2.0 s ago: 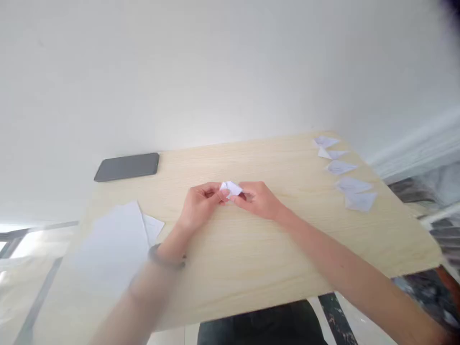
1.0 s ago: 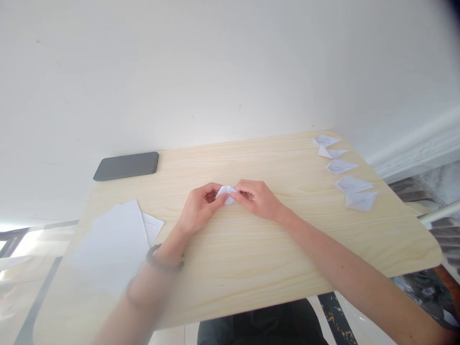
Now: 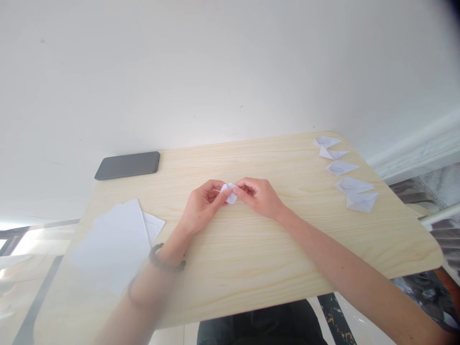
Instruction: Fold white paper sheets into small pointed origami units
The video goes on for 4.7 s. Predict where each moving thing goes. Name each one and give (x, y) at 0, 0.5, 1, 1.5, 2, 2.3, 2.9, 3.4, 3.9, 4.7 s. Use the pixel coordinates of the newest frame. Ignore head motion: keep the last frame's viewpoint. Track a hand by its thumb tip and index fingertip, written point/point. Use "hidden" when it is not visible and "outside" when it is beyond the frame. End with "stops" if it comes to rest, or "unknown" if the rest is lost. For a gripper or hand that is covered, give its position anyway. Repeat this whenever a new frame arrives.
small white origami boat: (230, 193) (226, 189) (228, 187) (229, 194) (233, 201) (232, 202) (227, 182) (230, 191) (227, 189) (228, 188)
left hand: (231, 193)/(228, 191) (233, 197)/(230, 194) (232, 196)/(231, 191) (227, 189)/(229, 187) (231, 195)/(231, 195) (232, 196)/(230, 197) (211, 178)/(212, 180) (233, 207)/(222, 196) (226, 196)/(228, 193) (226, 194)/(222, 191)
right hand: (235, 191)/(236, 195) (235, 191)/(235, 196) (238, 186)/(240, 196) (237, 191)/(239, 199) (237, 193)/(236, 197) (237, 194)/(237, 198) (246, 177)/(243, 179) (245, 182)/(240, 181) (240, 192)/(231, 184) (237, 194)/(233, 193)

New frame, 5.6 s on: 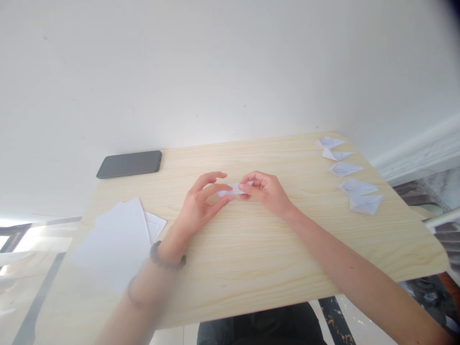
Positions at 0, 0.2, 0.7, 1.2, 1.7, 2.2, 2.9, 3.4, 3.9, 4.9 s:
left hand: (230, 198)/(233, 191) (228, 198)/(234, 193) (229, 198)/(232, 194) (229, 197)/(231, 197) (225, 196)/(230, 193) (230, 200)/(232, 194) (226, 195)/(232, 190) (226, 196)/(232, 194) (225, 194)/(227, 187) (222, 191)/(222, 187)
right hand: (241, 186)/(242, 185) (242, 187)/(240, 188) (240, 196)/(234, 195) (240, 196)/(236, 197) (242, 192)/(236, 193) (241, 190)/(239, 190) (239, 197)/(235, 189) (239, 198)/(232, 196) (242, 191)/(237, 190) (239, 189)/(238, 190)

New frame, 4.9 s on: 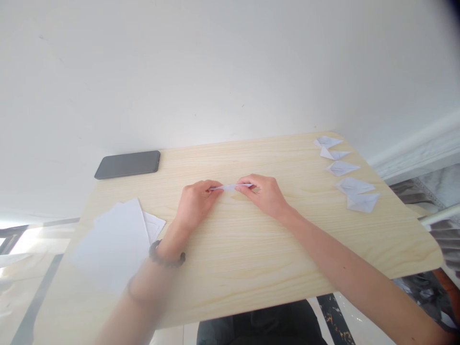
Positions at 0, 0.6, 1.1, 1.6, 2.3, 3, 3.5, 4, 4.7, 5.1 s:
small white origami boat: (229, 187) (232, 193) (231, 192) (230, 192) (229, 190) (232, 195) (233, 195) (233, 196) (232, 189) (230, 191)
left hand: (221, 190)/(221, 187) (229, 196)/(229, 194) (227, 193)/(230, 197) (223, 195)/(225, 197) (223, 195)/(221, 196) (226, 199)/(226, 197) (230, 198)/(232, 192) (232, 199)/(231, 193) (223, 196)/(222, 195) (224, 198)/(226, 197)
right hand: (239, 188)/(238, 189) (238, 194)/(234, 192) (236, 195)/(233, 196) (239, 192)/(236, 192) (242, 193)/(235, 189) (242, 195)/(236, 194) (237, 198)/(234, 195) (238, 197)/(234, 194) (243, 195)/(239, 195) (241, 192)/(236, 192)

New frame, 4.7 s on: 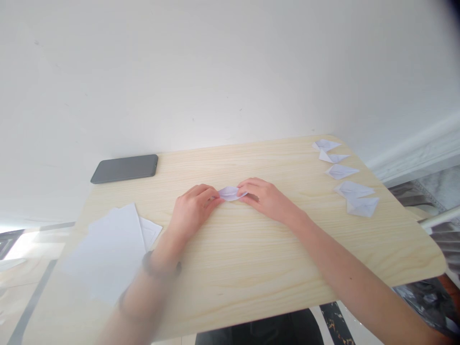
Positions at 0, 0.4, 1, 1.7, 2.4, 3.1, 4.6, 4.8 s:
small white origami boat: (230, 194) (226, 196) (229, 193) (227, 195) (226, 193) (233, 184) (296, 147) (297, 147)
left hand: (221, 200)/(219, 199) (222, 203)/(224, 202) (213, 198)/(220, 199) (213, 199)/(219, 199) (213, 198)/(215, 192) (219, 194)/(217, 182) unknown
right hand: (241, 199)/(237, 199) (239, 196)/(234, 197) (244, 191)/(238, 189) (240, 196)/(234, 195) (243, 193)/(238, 187) (249, 179)/(246, 181) (301, 150)/(294, 149) (299, 150)/(293, 147)

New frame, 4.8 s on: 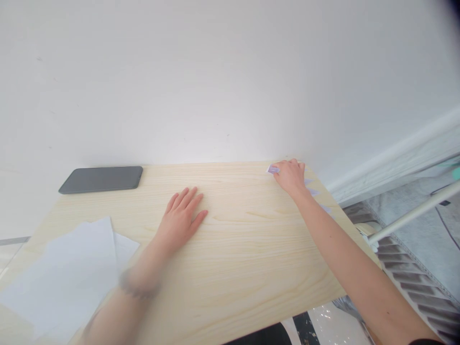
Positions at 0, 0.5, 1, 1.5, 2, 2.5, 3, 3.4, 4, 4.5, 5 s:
white paper sheet: (70, 274) (70, 274) (70, 274) (73, 248) (68, 246) (68, 250) (69, 253) (70, 252) (87, 265) (139, 237) (208, 214)
right hand: (277, 172)/(272, 169) (278, 170)/(273, 173) (236, 197)/(230, 192) (213, 212)/(205, 206) (213, 214)/(206, 208) (213, 215)/(206, 208) (213, 215)/(206, 208) (213, 215)/(206, 208) (213, 215)/(205, 209) (211, 215)/(205, 209) (225, 202)/(222, 193)

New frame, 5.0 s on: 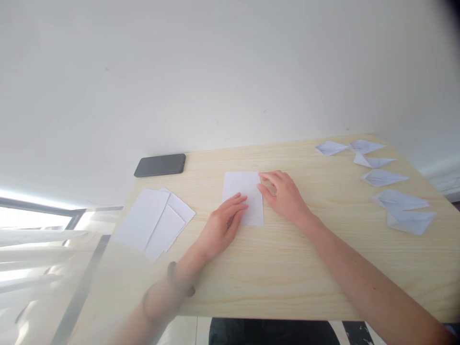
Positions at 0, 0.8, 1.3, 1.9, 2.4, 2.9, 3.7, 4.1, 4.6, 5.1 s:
white paper sheet: (244, 196) (250, 193) (253, 187) (256, 194) (256, 192) (255, 199) (255, 200) (255, 200) stops
left hand: (239, 212)/(250, 207) (242, 194)/(228, 169) (236, 185)/(235, 184) (238, 186)/(241, 184) (242, 190)/(240, 180) (245, 192)/(244, 190) (245, 190)/(244, 190) (245, 192)/(243, 190) (245, 192)/(244, 192) (247, 194)/(244, 194)
right hand: (261, 186)/(258, 176) (266, 179)/(258, 175) (266, 187)/(263, 189) (277, 188)/(258, 186) (263, 188)/(260, 181) (263, 195)/(256, 188) (263, 196)/(257, 189) (263, 197)/(257, 190) (263, 198)/(256, 190) (258, 192)/(254, 192)

